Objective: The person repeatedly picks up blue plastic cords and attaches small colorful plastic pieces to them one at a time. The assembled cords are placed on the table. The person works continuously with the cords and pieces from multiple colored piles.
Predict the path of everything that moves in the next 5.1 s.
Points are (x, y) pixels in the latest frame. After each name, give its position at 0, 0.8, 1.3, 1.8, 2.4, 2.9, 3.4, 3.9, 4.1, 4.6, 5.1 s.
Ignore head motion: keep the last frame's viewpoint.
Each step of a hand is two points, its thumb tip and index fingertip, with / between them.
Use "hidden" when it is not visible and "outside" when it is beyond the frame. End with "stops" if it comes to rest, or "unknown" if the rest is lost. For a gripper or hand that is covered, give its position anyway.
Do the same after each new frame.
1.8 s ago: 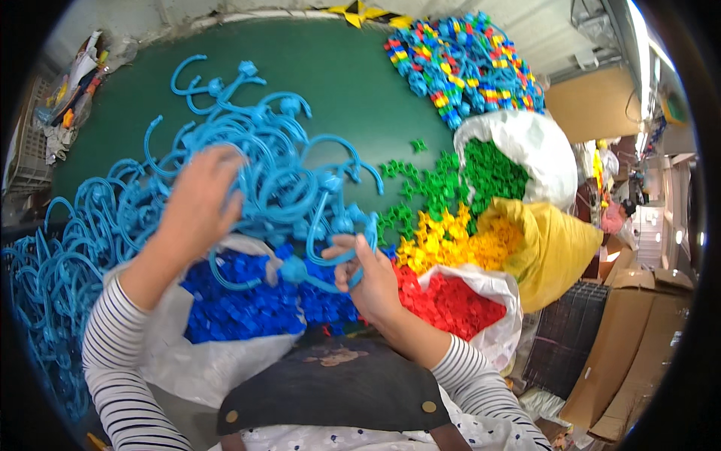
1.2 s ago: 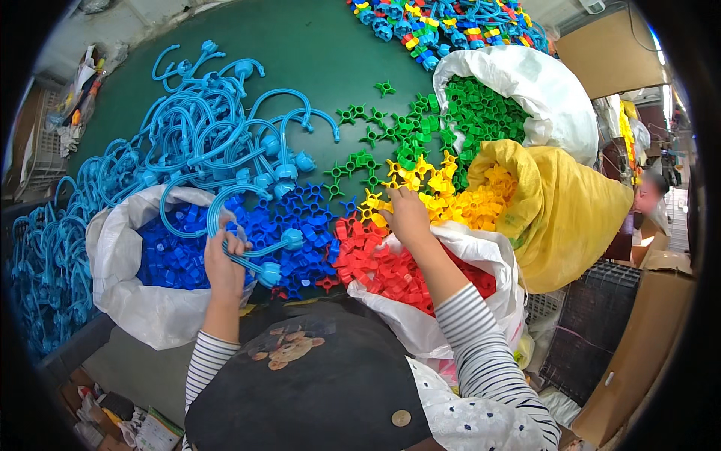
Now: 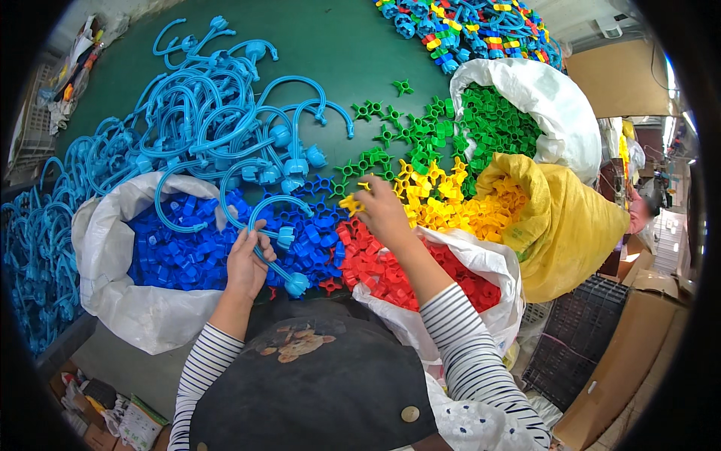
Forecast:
light blue hooked cord: (254, 219) (252, 222) (265, 222) (273, 215) (278, 224) (279, 219) (287, 189) (451, 5) hidden hidden hidden
light blue hooked cord: hidden hidden hidden hidden hidden hidden hidden (197, 139) (195, 138) (232, 160) (282, 181)
yellow star piece: (353, 204) (339, 192) (350, 205) (358, 218) (315, 198) (324, 195) (294, 164) hidden hidden hidden hidden
green star piece: hidden hidden hidden (346, 207) (285, 212) (286, 205) (289, 177) hidden hidden hidden hidden
dark blue star piece: hidden hidden hidden (335, 202) (279, 227) (280, 220) (286, 192) hidden hidden hidden hidden
red star piece: hidden hidden hidden hidden (346, 220) (338, 208) (305, 151) hidden hidden hidden hidden
green star piece: hidden hidden hidden hidden hidden hidden hidden (348, 171) (348, 171) (348, 171) (334, 189)
left hand: (252, 229)/(263, 221) (251, 232)/(262, 226) (258, 226)/(273, 226) (263, 220)/(275, 223) (267, 228)/(282, 234) (269, 224)/(286, 233) (280, 204)/(286, 201) (209, 158)/(188, 130) (196, 137)/(194, 131) (224, 189)/(221, 167) (277, 212)/(272, 184)
right hand: (359, 212)/(358, 195) (345, 200)/(345, 185) (356, 206)/(355, 200) (338, 217)/(346, 197) (349, 230)/(348, 211) (339, 202)/(343, 196) (333, 154)/(326, 137) (468, 1)/outside (396, 105)/(398, 94) (370, 169)/(361, 155) (339, 191)/(339, 180)

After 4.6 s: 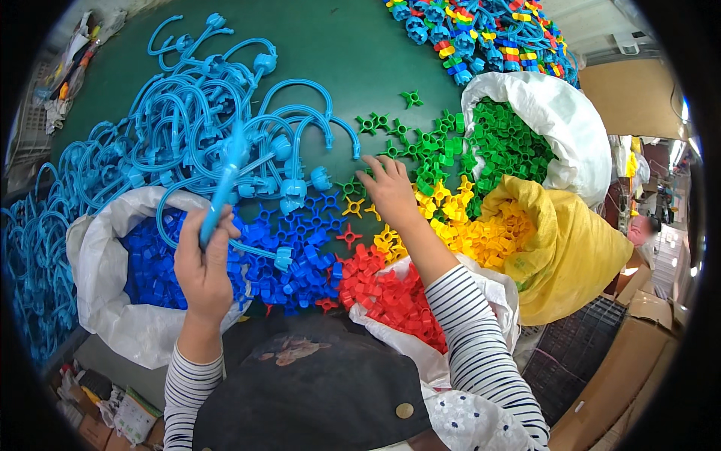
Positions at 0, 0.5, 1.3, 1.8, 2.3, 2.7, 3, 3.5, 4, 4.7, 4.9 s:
light blue hooked cord: (223, 192) (279, 203) (281, 228) (283, 241) (290, 225) outside hidden hidden hidden hidden hidden
light blue hooked cord: hidden hidden hidden hidden hidden (299, 131) (297, 139) (216, 214) (247, 216) (296, 242) (280, 245)
yellow star piece: (354, 206) (350, 207) (344, 209) (285, 230) (294, 215) (414, 12) hidden hidden hidden hidden hidden
green star piece: (349, 188) (334, 207) (364, 227) (330, 206) (318, 197) outside hidden hidden hidden hidden hidden
dark blue star piece: hidden hidden (355, 217) (292, 219) (301, 198) (422, 5) hidden hidden hidden hidden hidden
red star piece: (349, 237) (349, 237) (349, 237) (348, 234) (331, 196) outside hidden hidden hidden hidden hidden
yellow star piece: hidden hidden hidden hidden hidden (375, 209) (375, 209) (375, 209) (360, 208) (332, 205) (297, 217)
green star piece: hidden hidden hidden hidden hidden hidden hidden hidden (338, 224) (355, 224) (337, 209)
dark blue star piece: hidden hidden hidden hidden hidden hidden hidden hidden hidden (345, 214) (315, 206)
left hand: (215, 225)/(212, 199) (273, 239)/(269, 204) (280, 227)/(293, 228) (281, 236)/(293, 244) (296, 225)/(300, 223) (302, 167)/(288, 138) (302, 161)/(289, 138) (251, 235)/(248, 224) (245, 226)/(266, 220) (293, 240)/(307, 253) (275, 235)/(291, 247)
right hand: (372, 185)/(364, 170) (339, 207)/(340, 197) (342, 224)/(353, 207) (345, 243)/(359, 228) (337, 212)/(340, 180) (486, 18)/(507, 20) (440, 86)/(448, 79) (377, 191)/(376, 186) (344, 228)/(341, 214) (333, 222)/(347, 199) (333, 233)/(344, 204)

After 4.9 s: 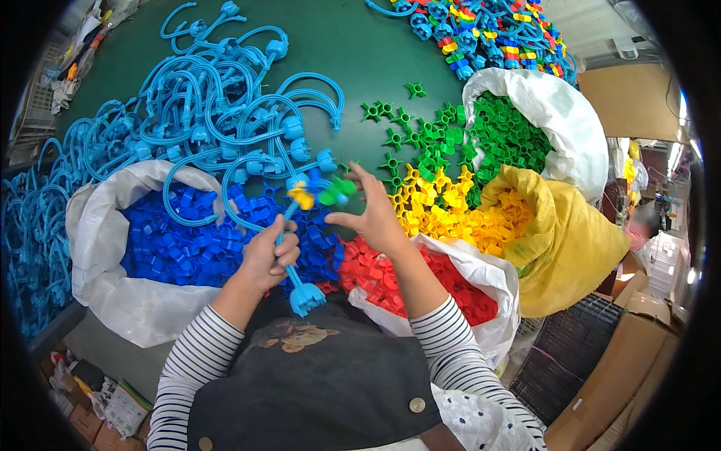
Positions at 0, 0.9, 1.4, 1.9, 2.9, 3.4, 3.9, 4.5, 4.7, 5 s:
light blue hooked cord: (283, 223) (286, 217) (370, 29) hidden hidden hidden hidden hidden hidden hidden
light blue hooked cord: hidden hidden hidden hidden (222, 209) (254, 202) (285, 212) (267, 215) stops
yellow star piece: (301, 196) (291, 209) (362, 85) hidden hidden hidden hidden hidden hidden hidden
green star piece: (340, 191) (305, 188) (361, 63) hidden hidden hidden hidden hidden hidden hidden
dark blue star piece: (319, 187) (297, 198) (361, 73) hidden hidden hidden hidden hidden hidden hidden
red star piece: hidden (334, 184) (360, 51) hidden hidden hidden hidden hidden hidden hidden
yellow star piece: hidden hidden hidden hidden hidden hidden (351, 193) (339, 174) (341, 170) (339, 177)
green star piece: (351, 171) (351, 171) (351, 171) (351, 171) (323, 186) (345, 195) (372, 206) (351, 200) (353, 195) (356, 189)
dark blue star piece: hidden hidden hidden hidden hidden hidden (361, 198) (346, 190) (347, 186) (348, 181)
left hand: (278, 214)/(293, 227) (282, 212)/(296, 226) (268, 186)/(253, 173) (221, 152)/(225, 135) (227, 213)/(223, 196) (249, 207)/(264, 210) (283, 213)/(296, 220) (262, 218)/(276, 226) stops
right hand: (336, 214)/(348, 185) (346, 201)/(356, 179) (433, 39)/(434, 29) (367, 141)/(368, 131) (321, 195)/(329, 184) (390, 200)/(405, 196) (355, 211)/(364, 194) (343, 200)/(349, 183) (348, 179)/(345, 171) (347, 189)/(351, 175)

